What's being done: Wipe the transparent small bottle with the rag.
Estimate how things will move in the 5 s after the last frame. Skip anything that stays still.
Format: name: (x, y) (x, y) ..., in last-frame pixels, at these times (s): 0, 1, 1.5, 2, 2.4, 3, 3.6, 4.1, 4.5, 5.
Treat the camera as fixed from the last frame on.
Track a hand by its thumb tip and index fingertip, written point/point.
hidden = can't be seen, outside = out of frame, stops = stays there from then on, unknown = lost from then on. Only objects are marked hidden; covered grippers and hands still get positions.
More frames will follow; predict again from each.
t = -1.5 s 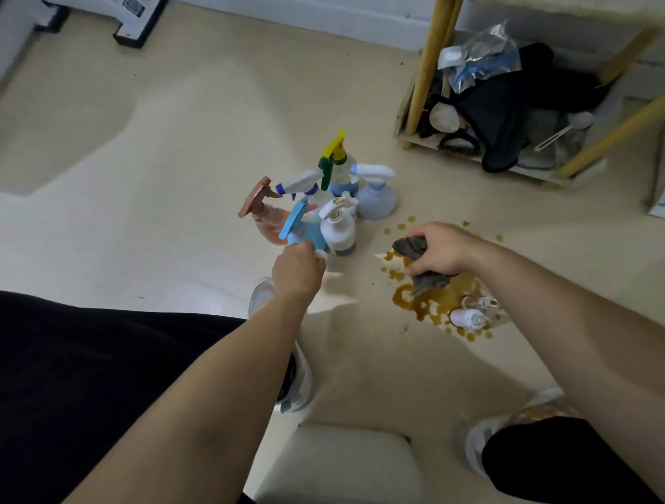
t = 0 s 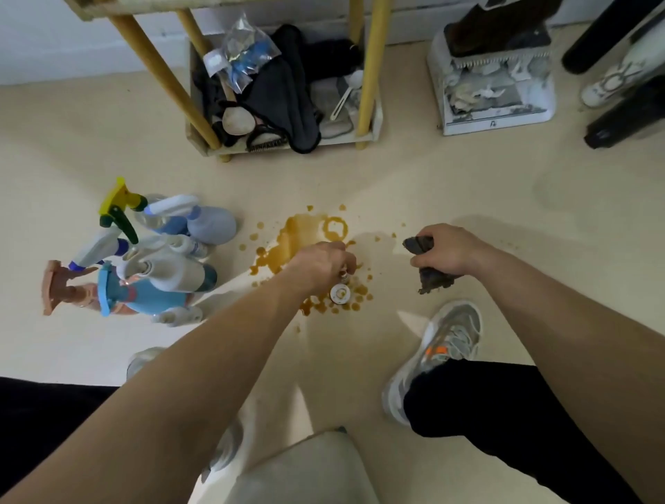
dark grey rag: (429, 266) (270, 147) (228, 65) (253, 118) (256, 106) (183, 51) (223, 92) (237, 108) (246, 129) (246, 91)
small transparent spray bottle with purple label: (344, 272) (255, 224) (127, 119) (114, 76) (105, 65) (89, 50) (109, 51) (150, 94) (185, 114) (158, 85)
left hand: (342, 272)/(353, 266) (261, 186)/(254, 161) (127, 46)/(99, 40) outside outside outside/(77, 11) (126, 23)/(127, 26) (148, 48)/(161, 74) (159, 44)/(157, 65) (161, 38)/(162, 87)
right hand: (411, 262)/(419, 254) (286, 156)/(219, 125) (202, 29)/outside (218, 75)/(148, 22) (250, 67)/(192, 39) (182, 61)/outside (200, 138)/(172, 54) (201, 152)/(188, 81) (189, 31)/(183, 84) (196, 134)/(191, 91)

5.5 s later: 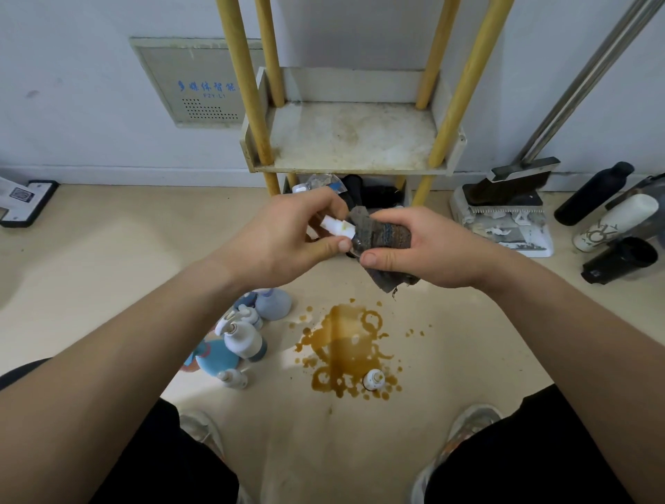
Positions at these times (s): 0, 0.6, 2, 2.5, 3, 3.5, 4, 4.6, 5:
dark grey rag: (382, 239) (380, 248) (370, 253) (368, 248) (370, 231) (365, 229) (382, 208) (394, 217) (401, 206)
small transparent spray bottle with purple label: (351, 235) (349, 243) (344, 246) (338, 239) (345, 218) (338, 233) (333, 230) (338, 231) (343, 223)
left hand: (353, 238)/(343, 223) (354, 229)/(331, 246) (346, 228)/(330, 244) (338, 228)/(332, 230) (344, 237)/(342, 219) (337, 227)/(340, 220) (348, 230)/(349, 213) (321, 208)/(330, 241) (342, 236)/(333, 222)
right hand: (356, 257)/(358, 248) (354, 275)/(358, 253) (344, 276)/(355, 259) (341, 265)/(346, 253) (336, 230)/(338, 220) (346, 216)/(343, 213) (357, 217)/(359, 194) (368, 222)/(367, 206) (374, 207)/(376, 203)

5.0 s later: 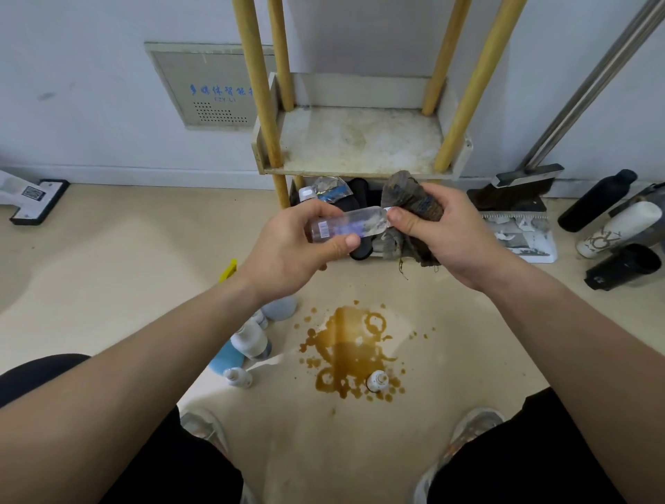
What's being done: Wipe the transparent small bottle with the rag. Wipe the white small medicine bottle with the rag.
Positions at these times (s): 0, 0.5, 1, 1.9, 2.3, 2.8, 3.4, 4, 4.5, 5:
dark grey rag: (410, 208) (404, 211) (410, 214) (335, 267) (283, 305) (317, 334) (348, 324) (425, 341) (433, 336) (422, 254)
small transparent spray bottle with purple label: (353, 223) (351, 228) (359, 247) (292, 257) (235, 342) (267, 370) stops
small white medicine bottle: (378, 381) (378, 381) (378, 381) (378, 381) (378, 381) (378, 381) (378, 381) (378, 381) (381, 369) (387, 252)
left hand: (353, 236)/(343, 222) (352, 237)/(345, 220) (352, 239)/(363, 249) (300, 263)/(287, 235) (252, 353)/(228, 337) (268, 367)/(263, 363) (277, 386)/(257, 380) (381, 402)/(372, 368) (385, 377)/(379, 359) (398, 273)/(400, 242)
right hand: (384, 208)/(386, 205) (377, 210)/(380, 208) (388, 208)/(388, 208) (315, 253)/(330, 268) (268, 304)/(285, 308) (305, 332)/(321, 336) (336, 319)/(348, 325) (415, 331)/(426, 343) (422, 320)/(433, 337) (416, 221)/(401, 233)

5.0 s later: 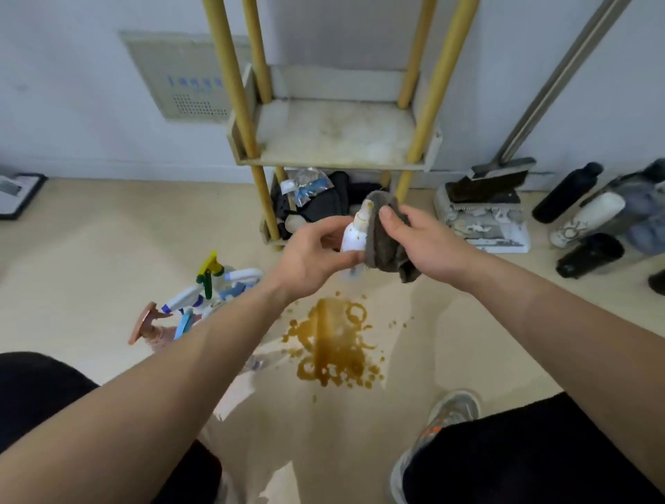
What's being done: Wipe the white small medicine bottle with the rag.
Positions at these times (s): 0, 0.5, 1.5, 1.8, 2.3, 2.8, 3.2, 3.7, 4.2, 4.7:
dark grey rag: (386, 237) (365, 189) (372, 183) (370, 194) (359, 184) (360, 178) (358, 185) (367, 185) (356, 187) (340, 201)
small white medicine bottle: (355, 237) (332, 233) (333, 224) (332, 207) (325, 213) (323, 212) (328, 206) (332, 215) (338, 234) (313, 208)
left hand: (364, 256)/(366, 227) (346, 223)/(357, 210) (343, 214)/(352, 198) (344, 209)/(337, 199) (343, 207)/(344, 191) (337, 206)/(330, 211) (338, 213)/(317, 210) (323, 211)/(341, 197) (335, 217)/(333, 211) (307, 197)/(304, 185)
right hand: (378, 205)/(366, 217) (353, 153)/(345, 165) (357, 150)/(344, 160) (356, 157)/(369, 157) (352, 173)/(342, 158) (351, 175)/(345, 159) (345, 178)/(341, 161) (356, 174)/(353, 157) (342, 185)/(338, 176) (326, 199)/(320, 180)

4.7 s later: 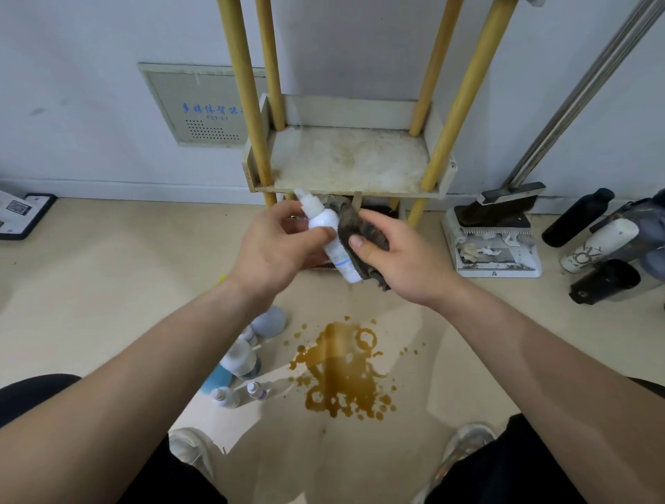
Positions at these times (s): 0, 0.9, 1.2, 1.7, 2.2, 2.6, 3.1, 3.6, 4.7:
dark grey rag: (362, 237) (354, 253) (349, 253) (359, 253) (361, 255) (349, 254) (357, 259) (328, 253) (349, 245)
small white medicine bottle: (334, 242) (344, 271) (339, 267) (348, 271) (348, 271) (343, 273) (345, 273) (326, 268) (322, 248)
left hand: (329, 233)/(326, 220) (326, 244)/(329, 246) (327, 229)/(299, 265) (333, 253)/(325, 257) (337, 262)/(334, 250) (331, 236)/(305, 263) (325, 259)/(327, 249) (315, 244)/(311, 254) (292, 227)/(291, 240)
right hand: (348, 235)/(341, 214) (352, 299)/(338, 249) (352, 285)/(339, 235) (355, 297)/(341, 253) (353, 298)/(354, 271) (349, 294)/(339, 252) (347, 304)/(347, 273) (335, 258)/(324, 240) (350, 251)/(346, 222)

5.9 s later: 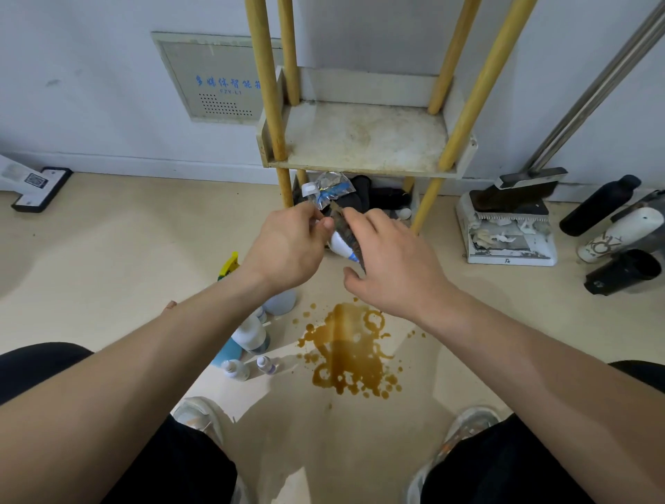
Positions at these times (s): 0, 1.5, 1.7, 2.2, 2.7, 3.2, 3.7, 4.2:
dark grey rag: (346, 231) (394, 210) (384, 217) (390, 236) (390, 244) (386, 209) (347, 217) (352, 238)
small white medicine bottle: (341, 245) (353, 229) (351, 232) (353, 231) (360, 229) (346, 235) (325, 229) (330, 243)
left hand: (329, 213)/(321, 229) (354, 254)/(346, 221) (359, 252)/(349, 224) (353, 257)/(343, 223) (356, 253)/(352, 227) (342, 252)/(333, 224) (352, 235)/(328, 220) (336, 227)/(320, 235)
right hand: (347, 265)/(346, 208) (380, 228)/(381, 195) (356, 244)/(359, 195) (379, 202)/(382, 226) (397, 195)/(404, 227) (387, 197)/(380, 211) (358, 229)/(349, 204) (332, 265)/(347, 216)

